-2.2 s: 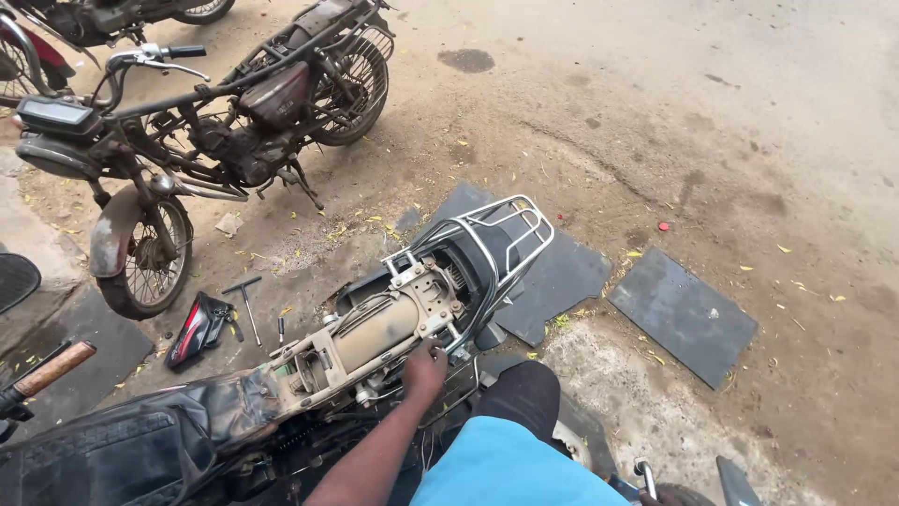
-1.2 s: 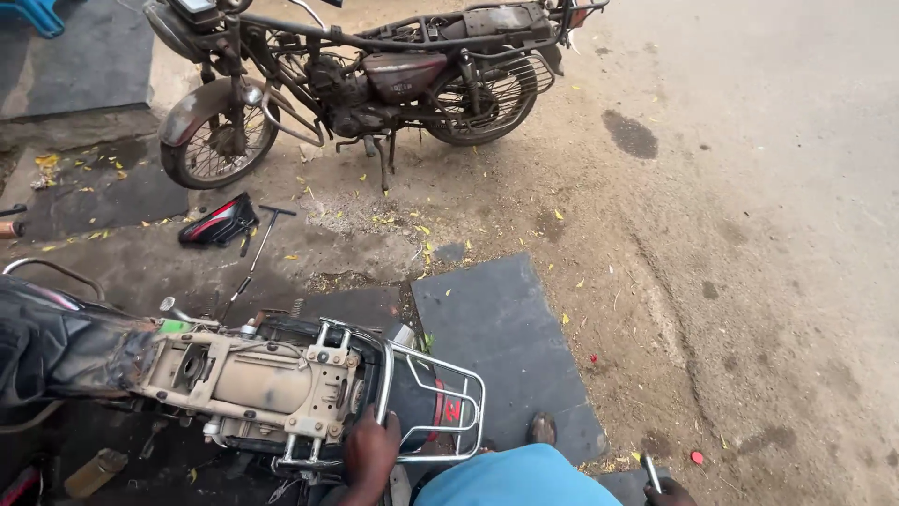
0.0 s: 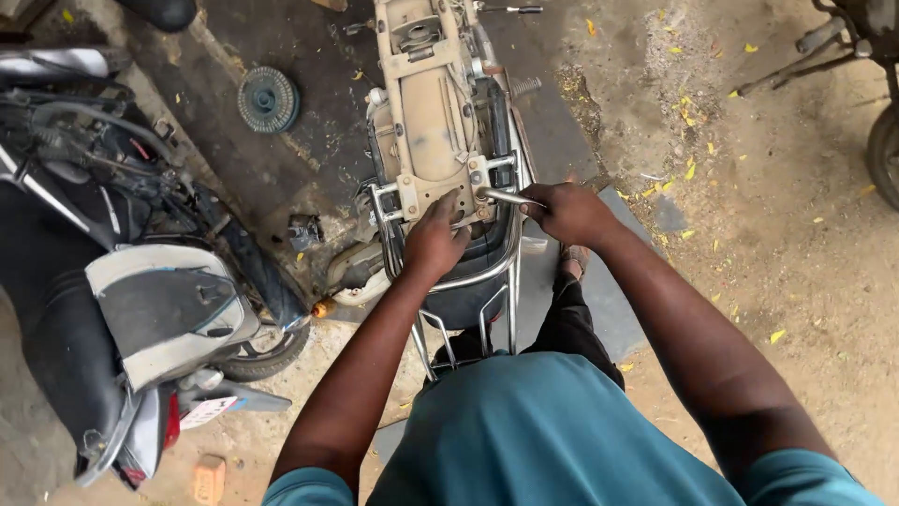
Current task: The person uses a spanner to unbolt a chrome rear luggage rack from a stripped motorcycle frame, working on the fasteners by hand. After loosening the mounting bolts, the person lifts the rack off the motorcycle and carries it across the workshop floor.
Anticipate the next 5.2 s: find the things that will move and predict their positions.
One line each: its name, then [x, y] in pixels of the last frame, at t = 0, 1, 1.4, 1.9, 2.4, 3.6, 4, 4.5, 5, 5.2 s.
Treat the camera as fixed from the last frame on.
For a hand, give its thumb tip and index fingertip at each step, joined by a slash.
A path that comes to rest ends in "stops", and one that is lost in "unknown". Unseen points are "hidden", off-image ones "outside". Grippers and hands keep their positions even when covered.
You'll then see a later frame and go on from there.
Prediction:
L-shaped steel socket spanner: [514, 198] [524, 185] [534, 195] [532, 182] [483, 153] [420, 215] [413, 215] [458, 122] [522, 163] [512, 178]
left hand: [467, 228]/[455, 188] [483, 195]/[477, 180] [480, 190]/[476, 177] [481, 190]/[476, 176] [484, 186]/[468, 185] [456, 265]/[447, 247] [488, 229]/[468, 214] [473, 177]/[474, 172] [477, 158]/[478, 144] [469, 160]/[474, 143]
right hand: [524, 209]/[524, 200] [617, 105]/[603, 116] [652, 165]/[635, 151] [640, 120]/[628, 122] [493, 104]/[503, 103] [414, 213]/[417, 209] [410, 215]/[404, 208] [452, 105]/[450, 106] [536, 145]/[529, 145] [539, 163]/[526, 163]

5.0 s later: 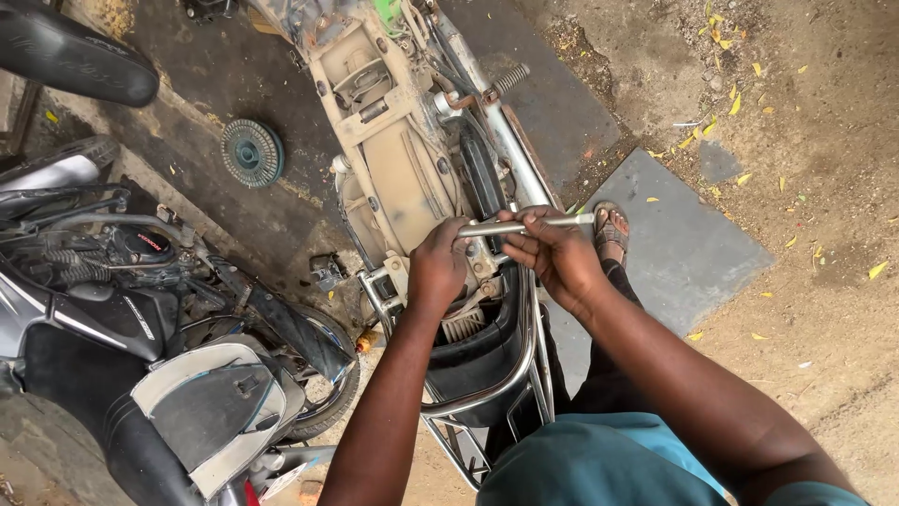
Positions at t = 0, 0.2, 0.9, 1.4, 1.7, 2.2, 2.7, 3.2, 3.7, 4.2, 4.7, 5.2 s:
L-shaped steel socket spanner: [523, 225] [514, 245] [508, 193] [497, 197] [505, 189] [474, 239] [442, 289] [434, 292] [434, 292] [434, 292] [424, 282] [540, 221]
left hand: [465, 237]/[463, 220] [457, 240]/[457, 220] [467, 236]/[458, 222] [470, 240]/[460, 228] [471, 238]/[461, 228] [467, 244]/[457, 235] [489, 358]/[476, 345] [426, 356]/[422, 350] [435, 357]/[433, 356] [404, 362]/[400, 360] [390, 376]/[383, 371] [496, 442]/[437, 432]
right hand: [532, 216]/[524, 219] [541, 238]/[525, 239] [564, 164]/[564, 145] [564, 67]/[544, 58] [668, 94]/[637, 80] [359, 144]/[385, 123] [397, 334]/[398, 321] [518, 145]/[515, 161] [479, 150]/[472, 167] [466, 176]/[477, 164] [429, 239]/[427, 242] [461, 190]/[460, 189]

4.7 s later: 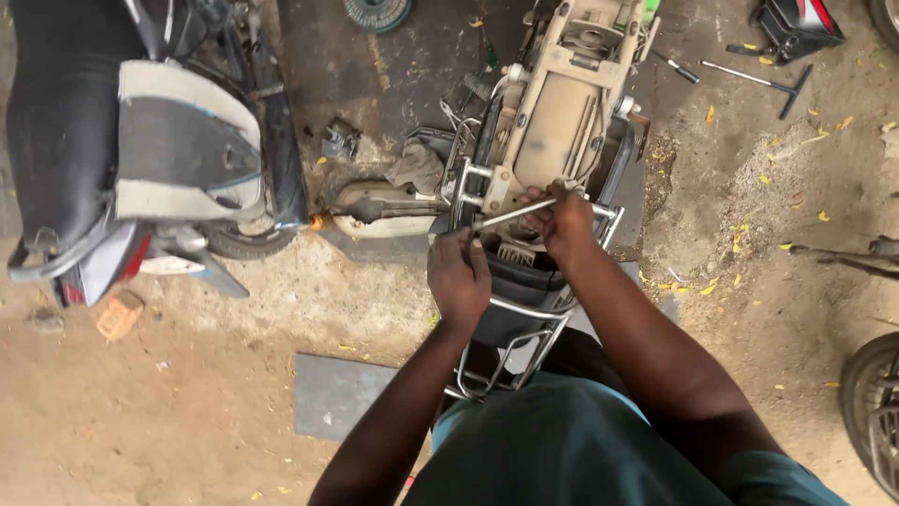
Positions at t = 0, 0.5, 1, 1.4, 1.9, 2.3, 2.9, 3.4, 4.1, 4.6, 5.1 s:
L-shaped steel socket spanner: [521, 211] [613, 242] [578, 215] [543, 188] [515, 171] [508, 178] [507, 163] [529, 134] [460, 158] [459, 241] [446, 140]
left hand: [476, 247]/[470, 240] [489, 358]/[448, 319] [480, 354]/[447, 322] [451, 324]/[432, 322] [433, 335]/[433, 344] [455, 297]/[439, 300] [507, 206]/[502, 207] [526, 163]/[511, 169] [482, 160]/[484, 172] [510, 211]/[507, 210] [501, 272]/[465, 265]
right hand: [559, 185]/[549, 186] [587, 176]/[579, 175] unknown

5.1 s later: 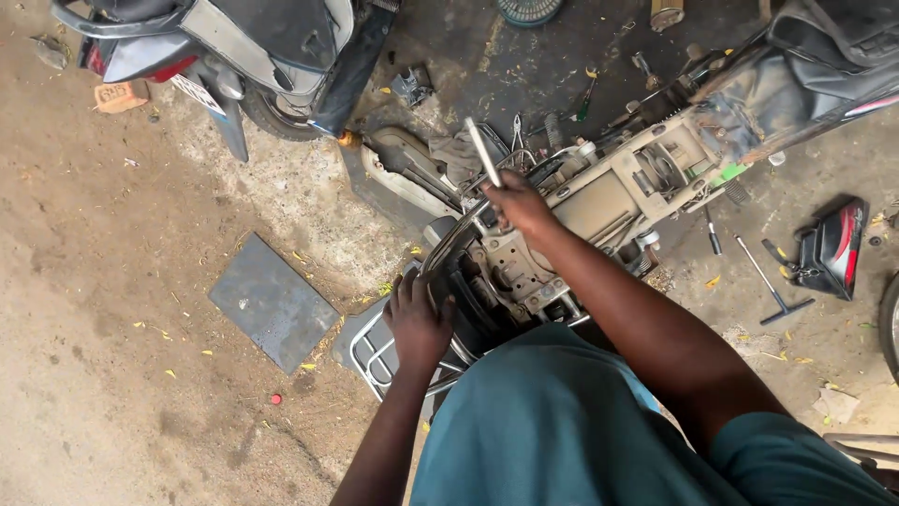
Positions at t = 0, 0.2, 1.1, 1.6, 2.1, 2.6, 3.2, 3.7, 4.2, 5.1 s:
L-shaped steel socket spanner: [486, 162] [553, 170] [556, 205] [554, 202] [457, 207] [455, 245] [468, 207] [465, 302] [448, 281] [411, 237]
left hand: [450, 298]/[427, 273] [465, 296]/[441, 272] [524, 228]/[514, 227] [524, 225]/[513, 227] [493, 259]/[479, 262] [502, 310]/[496, 297] [473, 308]/[468, 293] [481, 310]/[485, 308] unknown
right hand: [484, 191]/[485, 196] [540, 172]/[532, 178] [634, 207]/[611, 208] [661, 171]/[618, 168] [350, 161]/[366, 117] [432, 239]/[443, 231] [478, 212]/[483, 212] [483, 338]/[481, 306] [662, 289]/[651, 248] [520, 285]/[505, 257]

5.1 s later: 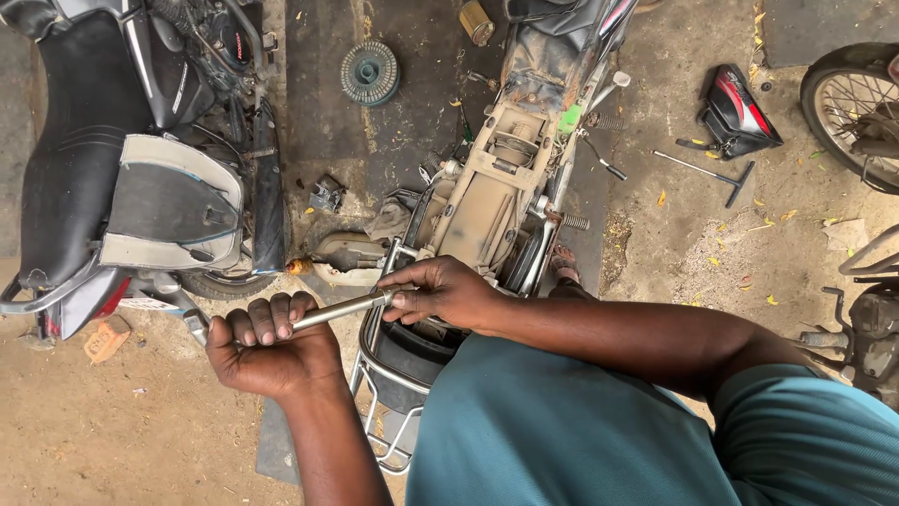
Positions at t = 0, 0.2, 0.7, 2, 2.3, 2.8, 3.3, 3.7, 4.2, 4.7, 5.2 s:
L-shaped steel socket spanner: [306, 318] [314, 320] [373, 256] [414, 247] [417, 248] [411, 241] [418, 244] [428, 248] [431, 238] [417, 251] [433, 238]
left hand: [208, 322]/[242, 348] [214, 319]/[248, 347] [356, 261]/[364, 254] [419, 267]/[401, 258] [420, 275]/[410, 268] [423, 275]/[412, 271] [428, 275]/[421, 273] [435, 269]/[425, 274] [434, 272]/[425, 275] [432, 275]/[427, 278] [432, 279]/[427, 278]
right hand: [394, 304]/[378, 290] [397, 312]/[376, 297] [412, 301]/[399, 280] [384, 258]/[424, 238] [382, 264]/[416, 262] [398, 266]/[401, 265] [389, 271]/[430, 260] [418, 250]/[400, 257] [404, 245]/[419, 242] [407, 284]/[396, 276] [423, 265]/[434, 255]

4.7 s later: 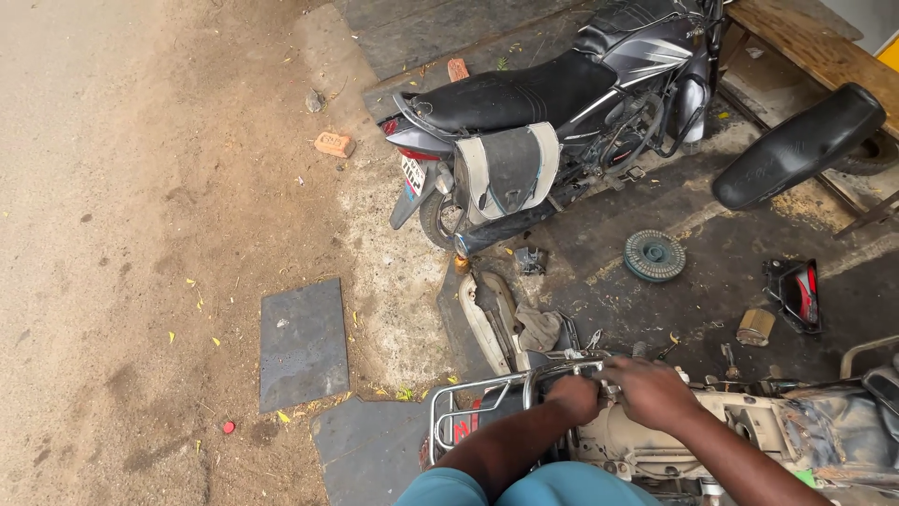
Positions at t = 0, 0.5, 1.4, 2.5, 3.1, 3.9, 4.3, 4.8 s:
L-shaped steel socket spanner: [607, 382] [622, 391] [627, 384] [604, 385] [629, 392] [614, 391] stops
right hand: [621, 397]/[611, 381] [626, 400]/[636, 405] [632, 389]/[632, 390] [612, 386]/[625, 410] [634, 379]/[647, 375] [626, 386]/[619, 381] [618, 400]/[628, 385] [628, 393]/[623, 403]

